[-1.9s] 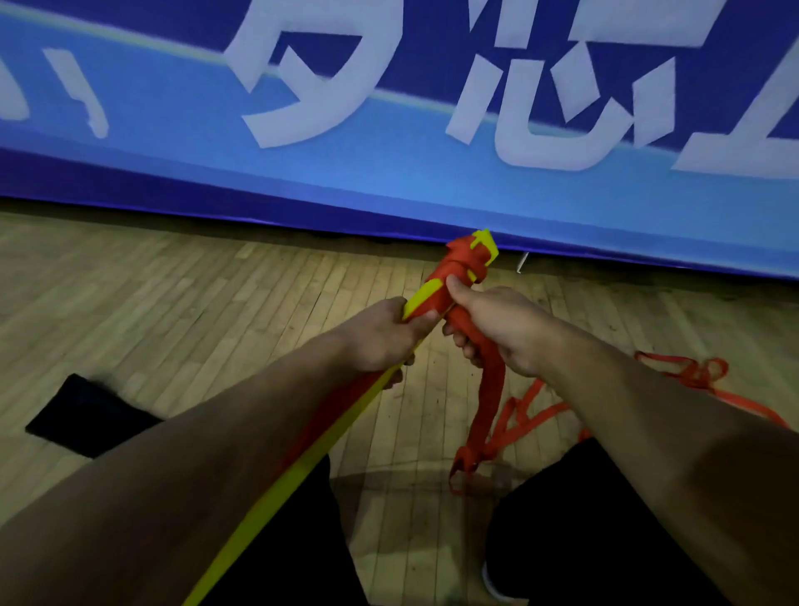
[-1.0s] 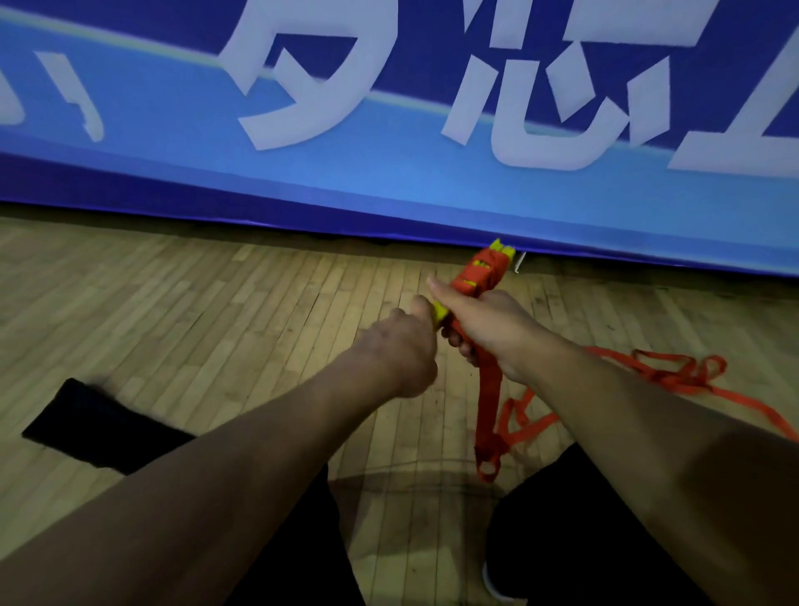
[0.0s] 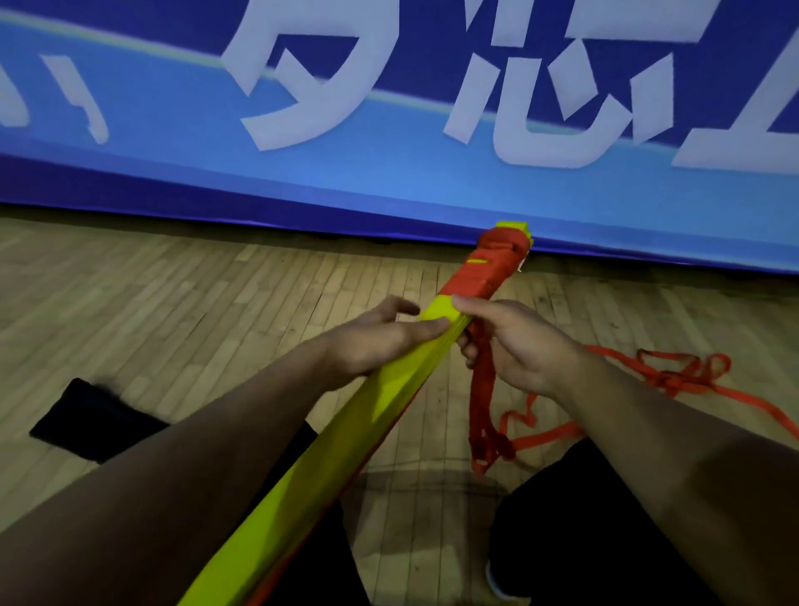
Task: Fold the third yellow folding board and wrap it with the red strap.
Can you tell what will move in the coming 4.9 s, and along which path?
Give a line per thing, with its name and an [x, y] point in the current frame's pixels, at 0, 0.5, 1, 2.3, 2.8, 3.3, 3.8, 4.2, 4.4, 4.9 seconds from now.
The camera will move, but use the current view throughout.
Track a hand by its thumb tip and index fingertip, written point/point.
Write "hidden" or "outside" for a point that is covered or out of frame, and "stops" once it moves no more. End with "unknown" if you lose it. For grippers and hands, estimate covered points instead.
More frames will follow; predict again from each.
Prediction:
yellow folding board: [393, 381] [442, 325] [373, 373] [378, 368] [385, 390] [413, 322] [391, 315] [401, 310] [402, 310] [422, 337]
red strap: [482, 387] [492, 392] [491, 378] [477, 367] [487, 370] [481, 354] [468, 355] [460, 349] [464, 365] [472, 394]
left hand: [455, 315]/[435, 321] [451, 357]/[424, 319] [438, 337]/[424, 328] [435, 337]/[430, 344] [448, 343]/[429, 332] [432, 333]/[407, 326] [412, 341]/[423, 296] [417, 344]/[437, 292] [421, 341]/[423, 301] [440, 361]/[416, 318]
right hand: [444, 298]/[443, 322] [428, 290]/[430, 320] [438, 287]/[437, 328] [433, 297]/[422, 325] [446, 284]/[446, 312] [440, 261]/[434, 305] [435, 321]/[423, 333] [425, 307]/[416, 300] [425, 313]/[417, 324] [413, 300]/[420, 333]

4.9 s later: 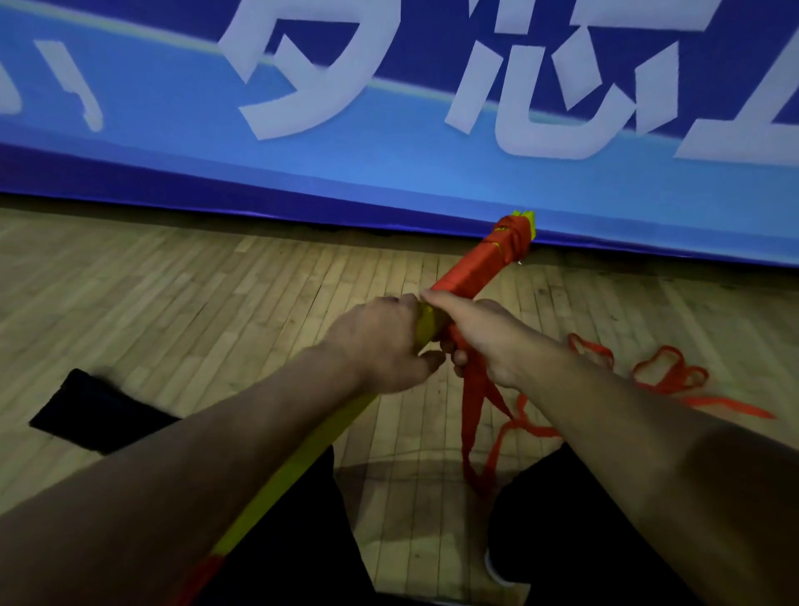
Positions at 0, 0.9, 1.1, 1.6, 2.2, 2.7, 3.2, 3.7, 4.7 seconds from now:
yellow folding board: [424, 325] [374, 365] [370, 356] [403, 330] [409, 321] [379, 351] [422, 316] [414, 311] [406, 306]
red strap: [474, 381] [472, 371] [466, 367] [466, 375] [461, 371] [455, 371] [467, 378] stops
left hand: [443, 349]/[418, 306] [439, 335]/[414, 310] [419, 326]/[421, 331] [443, 337]/[405, 308] [420, 338]/[395, 324] [418, 331]/[429, 341] [439, 332]/[409, 323] [404, 335]/[395, 296] [419, 327]/[397, 309]
right hand: [415, 287]/[423, 321] [416, 284]/[413, 315] [420, 276]/[411, 316] [418, 295]/[422, 323] [417, 279]/[411, 326] [426, 292]/[418, 314] [427, 280]/[421, 305] [421, 267]/[413, 319] [423, 273]/[415, 323]

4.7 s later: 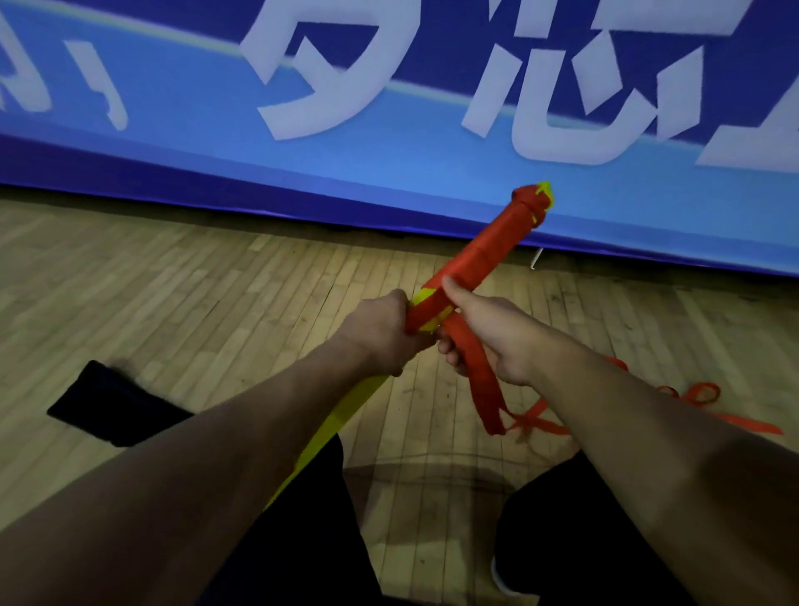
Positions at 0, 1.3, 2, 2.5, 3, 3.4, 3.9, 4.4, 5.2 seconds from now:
yellow folding board: [422, 310] [412, 316] [429, 302] [418, 327] [444, 325] [425, 311] [443, 312] [469, 306] [392, 333]
red strap: [482, 381] [484, 375] [483, 373] [468, 384] [471, 395] [475, 388] [473, 382] [473, 422] [486, 386]
left hand: [434, 331]/[412, 313] [436, 286]/[417, 323] [446, 303]/[421, 329] [446, 327]/[424, 318] [451, 335]/[425, 319] [408, 343]/[414, 296] [438, 340]/[418, 328] [402, 372]/[422, 309] [422, 323]/[420, 316]
right hand: [440, 278]/[430, 327] [439, 265]/[429, 319] [450, 269]/[433, 324] [445, 276]/[432, 311] [444, 298]/[434, 329] [441, 285]/[425, 339] [435, 293]/[425, 326] [457, 312]/[452, 348] [446, 303]/[439, 318]

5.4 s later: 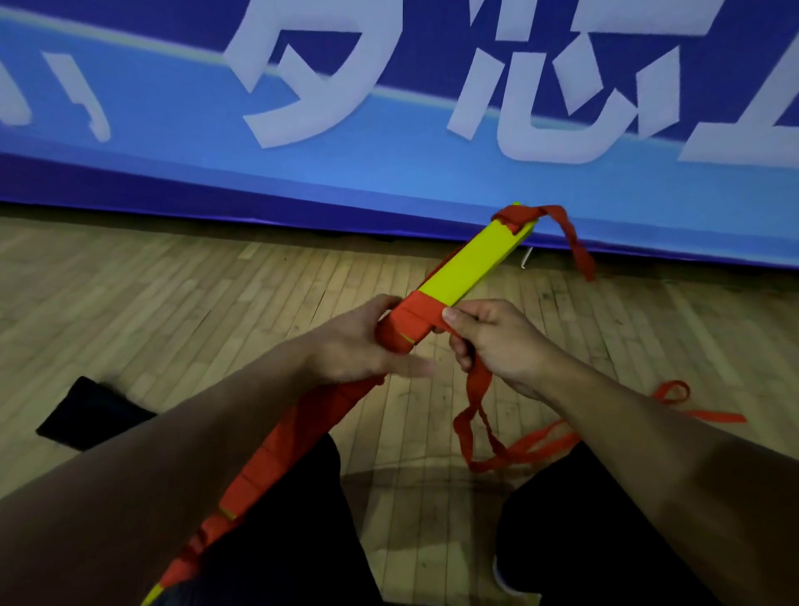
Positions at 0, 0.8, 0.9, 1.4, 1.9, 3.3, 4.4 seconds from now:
yellow folding board: [381, 350] [394, 361] [397, 360] [373, 384] [395, 362] [382, 344] [370, 385]
red strap: [477, 387] [454, 399] [464, 398] [510, 410] [503, 418] [503, 385] [499, 406]
left hand: [430, 368]/[410, 309] [396, 385]/[405, 297] [400, 379]/[407, 292] [421, 358]/[416, 307] [413, 386]/[418, 310] [399, 361]/[400, 293] [405, 354]/[414, 334]
right hand: [443, 310]/[434, 334] [434, 351]/[425, 356] [444, 349]/[429, 353] [450, 312]/[442, 328] [442, 321]/[443, 348] [473, 299]/[469, 298] [446, 312]/[443, 328]

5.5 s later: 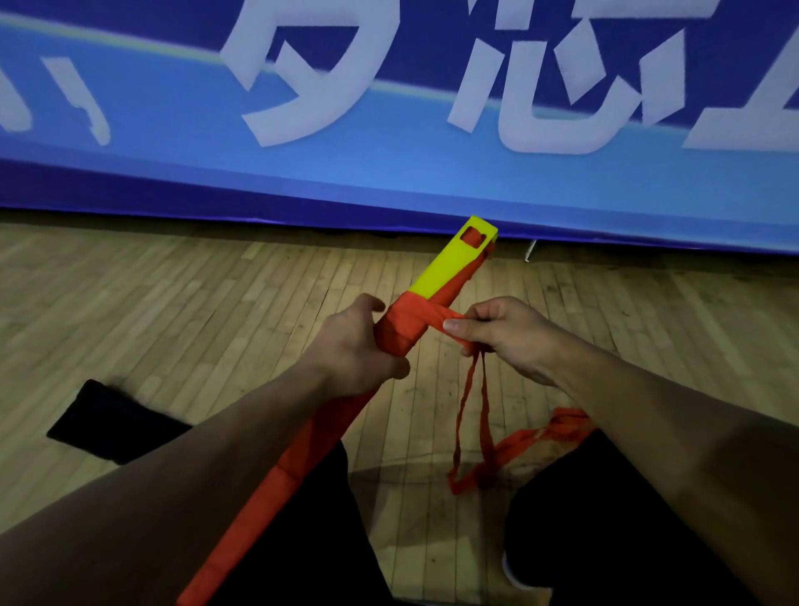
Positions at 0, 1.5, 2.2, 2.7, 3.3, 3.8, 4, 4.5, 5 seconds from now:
yellow folding board: [362, 387] [398, 375] [393, 400] [388, 397] [399, 386] [386, 407] [404, 366] [382, 379] [382, 378]
red strap: [477, 381] [513, 410] [527, 418] [534, 409] [522, 409] [513, 410] [520, 409] [508, 395] [517, 398]
left hand: [409, 364]/[385, 297] [437, 379]/[441, 291] [440, 394]/[441, 347] [427, 400]/[436, 363] [434, 388]/[438, 345] [440, 403]/[438, 351] [425, 380]/[416, 327] [422, 370]/[418, 326] [418, 370]/[416, 334]
right hand: [438, 323]/[448, 339] [465, 322]/[461, 327] [481, 319]/[480, 338] [473, 321]/[478, 341] [475, 323]/[471, 335] [464, 326]/[467, 337] [448, 307]/[456, 320] [445, 289]/[449, 295] [441, 287]/[462, 274]

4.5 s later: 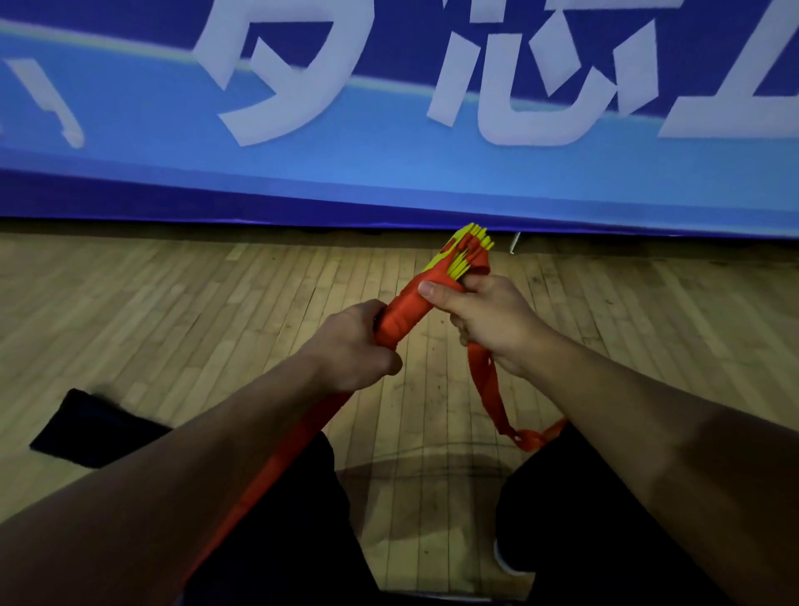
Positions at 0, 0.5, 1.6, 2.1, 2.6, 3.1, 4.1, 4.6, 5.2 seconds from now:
yellow folding board: [362, 375] [362, 374] [353, 374] [366, 356] [371, 366] [343, 401] [352, 396] [344, 386] [341, 398]
red strap: [486, 385] [495, 387] [495, 393] [492, 389] [488, 396] [480, 393] [476, 384] [469, 375] [459, 395]
left hand: [401, 364]/[397, 321] [398, 365]/[395, 328] [416, 342]/[413, 332] [393, 353]/[389, 273] [411, 375]/[398, 284] [429, 381]/[419, 323] [414, 362]/[422, 333] [408, 361]/[423, 314] [432, 371]/[414, 323]
right hand: [420, 283]/[427, 289] [416, 281]/[438, 267] [427, 297]/[422, 305] [418, 291]/[418, 298] [429, 286]/[442, 306] [446, 284]/[447, 298] [466, 258]/[455, 285] [450, 277]/[447, 295] [431, 272]/[435, 298]

